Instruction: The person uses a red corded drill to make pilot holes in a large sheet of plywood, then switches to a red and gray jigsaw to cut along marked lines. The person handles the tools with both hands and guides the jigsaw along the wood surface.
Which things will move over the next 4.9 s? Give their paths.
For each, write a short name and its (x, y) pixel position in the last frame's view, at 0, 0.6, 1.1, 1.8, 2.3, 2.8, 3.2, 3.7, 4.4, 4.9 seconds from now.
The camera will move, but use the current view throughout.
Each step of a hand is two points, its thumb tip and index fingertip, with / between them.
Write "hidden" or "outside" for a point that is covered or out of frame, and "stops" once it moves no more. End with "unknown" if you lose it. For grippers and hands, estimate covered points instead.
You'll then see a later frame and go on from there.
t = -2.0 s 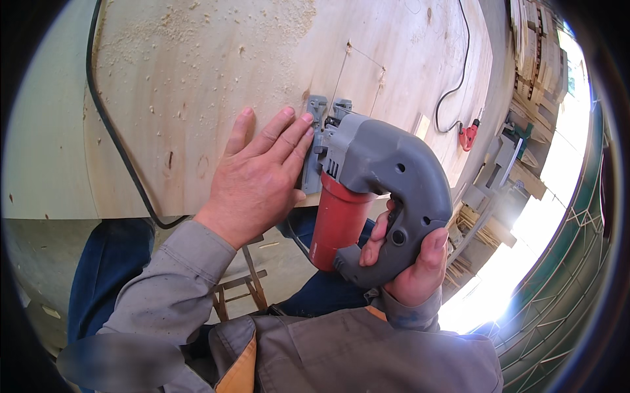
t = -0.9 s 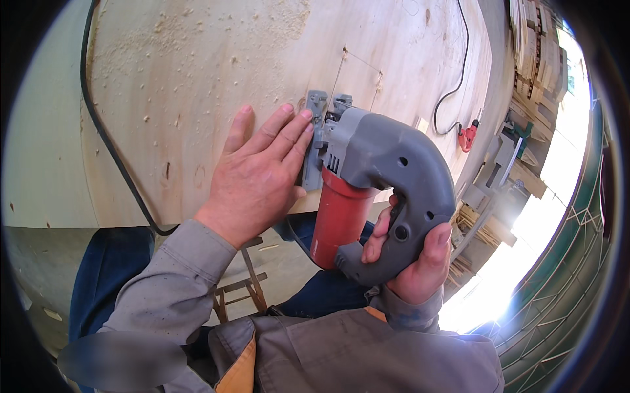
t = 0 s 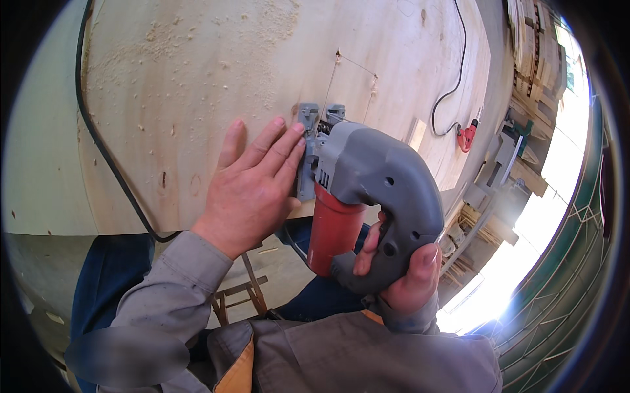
red and gray jigsaw: (358, 195) (357, 197) (362, 190) (365, 182) (368, 171) (373, 154) (377, 143) (379, 132) (378, 128) (383, 143)
left hand: (290, 204)/(300, 145) (290, 206)/(297, 147) (291, 200)/(300, 142) (295, 193)/(302, 135) (297, 183)/(304, 124) unknown
right hand: (436, 250)/(382, 210) (435, 250)/(379, 212) (440, 246)/(386, 208) (449, 235)/(393, 198) (457, 221)/(399, 188) (470, 200)/(406, 171) (478, 185)/(410, 158) (450, 165)/(413, 137) (439, 158)/(416, 127) (444, 187)/(422, 150)

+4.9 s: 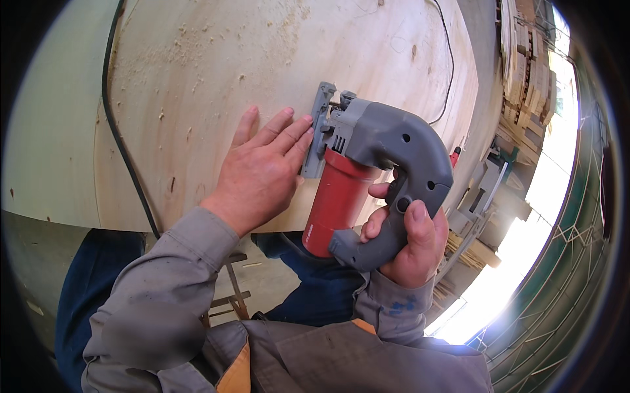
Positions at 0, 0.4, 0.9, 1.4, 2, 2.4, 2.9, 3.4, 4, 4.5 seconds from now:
red and gray jigsaw: (368, 167) (375, 210) (386, 302) (379, 304) (373, 301) (357, 299) (329, 304) (321, 307) (393, 300) (432, 262)
left hand: (291, 175)/(309, 134) (290, 205)/(310, 164) (290, 283)/(311, 255) (244, 319)/(254, 300) (250, 300)/(254, 276) (252, 300)/(256, 276) (244, 296)/(249, 276) (240, 295)/(241, 271) (254, 276)/(260, 246) (266, 249)/(272, 227)
right hand: (417, 204)/(401, 174) (420, 263)/(401, 223) (405, 318)/(394, 295) (401, 304)/(385, 293) (397, 299)/(380, 290) (378, 298)/(363, 288) (356, 304)/(330, 285) (338, 314)/(318, 289) (418, 298)/(402, 288) (453, 263)/(439, 255)

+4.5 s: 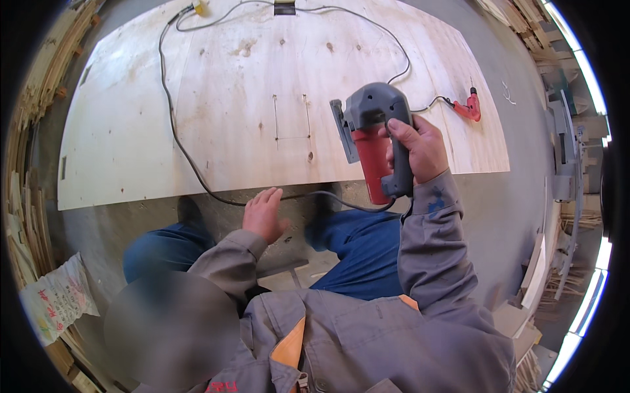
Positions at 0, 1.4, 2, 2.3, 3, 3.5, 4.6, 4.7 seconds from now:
red and gray jigsaw: (374, 136) (395, 146) (385, 162) (376, 156) (343, 100) (334, 84) stops
left hand: (285, 215)/(281, 193) (290, 168)/(286, 170) (268, 238)/(264, 225) (288, 233)/(284, 216) (305, 245)/(306, 232) (286, 224)/(287, 214) (280, 213)/(283, 203) (280, 212)/(283, 203)
right hand: (393, 121)/(389, 131) (405, 139)/(401, 145) (390, 143)/(389, 151) (380, 145)/(381, 144) (371, 98)/(360, 86) (366, 82)/(351, 70) (360, 79)/(347, 69) (359, 79)/(345, 69)

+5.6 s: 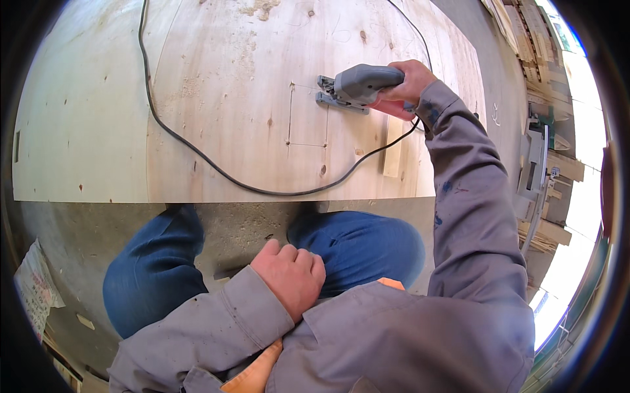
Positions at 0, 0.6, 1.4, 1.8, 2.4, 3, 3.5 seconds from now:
left hand: (306, 282)/(310, 262) (311, 291)/(318, 269) (315, 289)/(320, 270) (313, 289)/(320, 270) (311, 288)/(316, 267) stops

